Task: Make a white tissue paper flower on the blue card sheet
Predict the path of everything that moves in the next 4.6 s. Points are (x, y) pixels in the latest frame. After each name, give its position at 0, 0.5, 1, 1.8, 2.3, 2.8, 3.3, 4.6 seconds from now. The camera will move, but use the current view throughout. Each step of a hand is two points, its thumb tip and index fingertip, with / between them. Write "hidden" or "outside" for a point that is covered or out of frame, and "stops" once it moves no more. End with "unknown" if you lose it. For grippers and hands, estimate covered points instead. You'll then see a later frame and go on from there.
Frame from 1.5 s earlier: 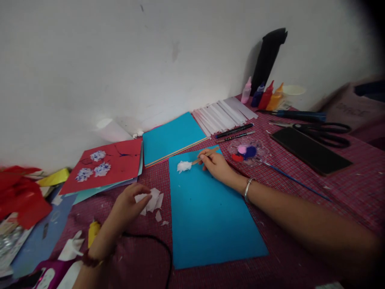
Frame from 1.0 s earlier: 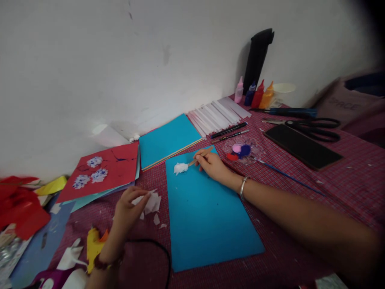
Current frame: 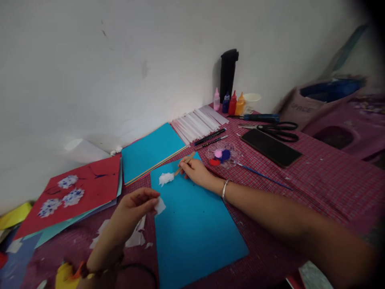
wooden craft stick: (185, 164) (184, 164) (173, 168) (175, 169) (190, 160) (184, 164) (183, 163) (184, 166)
narrow white tissue strip: hidden (167, 199) (169, 207) (173, 223) stops
white tissue piece: (159, 206) (169, 188) (171, 194) (172, 182) (145, 182) (160, 190) (172, 185) hidden
left hand: (160, 200)/(159, 197) (168, 184)/(166, 186) (170, 189)/(168, 192) (176, 207)/(175, 198) (143, 180)/(140, 183) (159, 187)/(157, 191) (170, 182)/(168, 185) (151, 175)/(151, 173)
right hand: (180, 164)/(180, 169) (181, 163)/(180, 167) (174, 176)/(175, 182) (172, 182)/(177, 181) (184, 150)/(182, 165) (178, 164)/(177, 169) (177, 164)/(177, 167) (178, 166)/(178, 171)

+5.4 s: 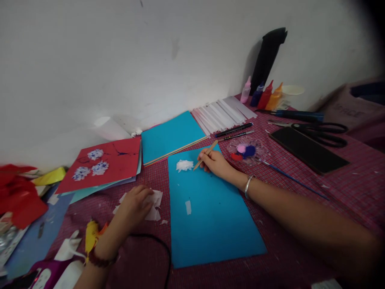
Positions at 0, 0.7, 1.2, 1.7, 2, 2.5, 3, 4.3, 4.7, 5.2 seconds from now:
white tissue piece: hidden hidden (141, 196) (175, 175) (177, 175) (193, 173) (186, 165) (188, 165) (189, 166) hidden
left hand: (151, 201)/(154, 197) (140, 200)/(137, 203) (142, 198)/(135, 202) (175, 173)/(168, 177) (180, 174)/(176, 175) (194, 172)/(192, 165) (189, 167)/(185, 170) (187, 166)/(184, 163) (180, 160)/(176, 159) (167, 164)/(173, 160)
right hand: (200, 155)/(199, 161) (200, 154)/(199, 160) (200, 154)/(199, 160) (198, 155)/(197, 160) (197, 154)/(196, 157) (197, 152)/(196, 157) (197, 153)/(196, 157) (201, 151)/(199, 156) (197, 156)/(196, 160) (195, 160)/(193, 165)

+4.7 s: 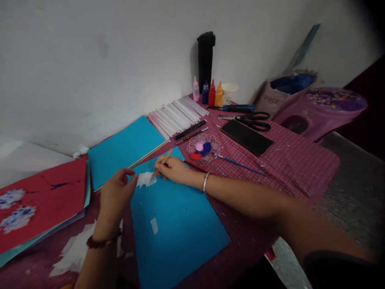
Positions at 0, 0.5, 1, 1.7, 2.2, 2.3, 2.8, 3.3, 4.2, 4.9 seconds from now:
left hand: (137, 176)/(134, 176) (126, 183)/(133, 175) (128, 184)/(134, 178) (127, 183)/(133, 181) (125, 185)/(133, 179) (114, 188)/(122, 180) (93, 246)/(112, 225) (89, 243)/(101, 232) (101, 234)/(105, 242) (119, 201)/(119, 206)

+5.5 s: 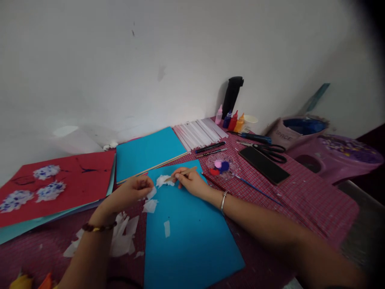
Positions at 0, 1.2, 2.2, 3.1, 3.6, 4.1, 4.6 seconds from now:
wooden craft stick: (182, 173) (177, 181) (177, 184) (179, 180) (178, 181) (179, 180) (178, 176)
white tissue piece: (152, 193) (163, 181) (141, 195) (143, 194) (141, 194) (147, 189) (153, 198)
left hand: (153, 190)/(152, 192) (161, 177)/(159, 175) (141, 194)/(136, 196) (144, 193)/(139, 195) (141, 191)/(146, 188) (146, 183)/(144, 185) (149, 196)/(151, 196)
right hand: (176, 175)/(172, 178) (174, 182)/(169, 185) (175, 184)/(172, 191) (173, 183)/(167, 183) (173, 182)/(167, 183) (173, 180)/(167, 182) (174, 176)/(169, 180)

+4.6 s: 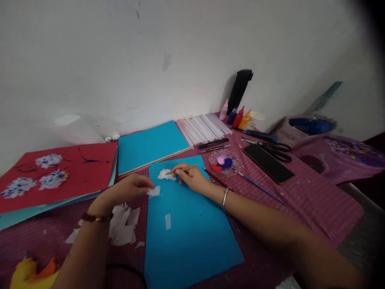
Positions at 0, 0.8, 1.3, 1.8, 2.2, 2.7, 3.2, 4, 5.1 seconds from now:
wooden craft stick: (180, 170) (164, 194) (186, 170) (186, 170) (186, 167) (187, 167) (186, 170) (189, 170) (179, 189)
white tissue piece: (154, 191) (156, 191) (158, 192) (159, 181) (166, 186) (170, 180) (170, 176) hidden hidden
white tissue piece: (149, 196) (149, 196) (149, 196) (149, 196) (149, 196) (149, 196) (149, 196) (149, 196) (164, 191)
right hand: (176, 171)/(171, 174) (167, 197)/(158, 197) (182, 171)/(178, 175) (181, 169)/(178, 173) (181, 167)/(178, 170) (182, 166)/(178, 170) (180, 170)/(178, 176) (182, 173)/(179, 176) (169, 194)/(175, 196)

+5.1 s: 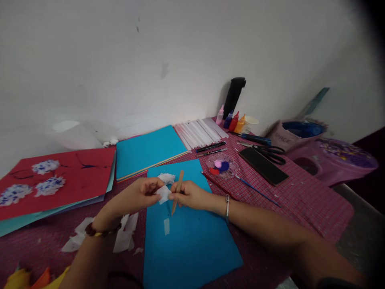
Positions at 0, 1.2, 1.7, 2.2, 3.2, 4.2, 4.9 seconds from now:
wooden craft stick: (177, 193) (188, 171) (181, 179) (185, 175) (181, 175) (178, 184) (186, 172)
white tissue piece: (163, 194) (143, 179) (146, 181) (151, 182) (164, 184) (163, 179) hidden
white tissue piece: (163, 196) (152, 241) stops
left hand: (162, 197)/(163, 196) (146, 180)/(140, 183) (148, 181)/(147, 183) (148, 182)/(150, 178) (162, 186)/(160, 187) (159, 183)/(158, 183) (148, 215)/(150, 216)
right hand: (168, 198)/(173, 200) (180, 172)/(181, 176) (177, 180)/(173, 182) (178, 177)/(175, 179) (178, 175)/(173, 180) (174, 186)/(167, 186) (180, 173)/(179, 176)

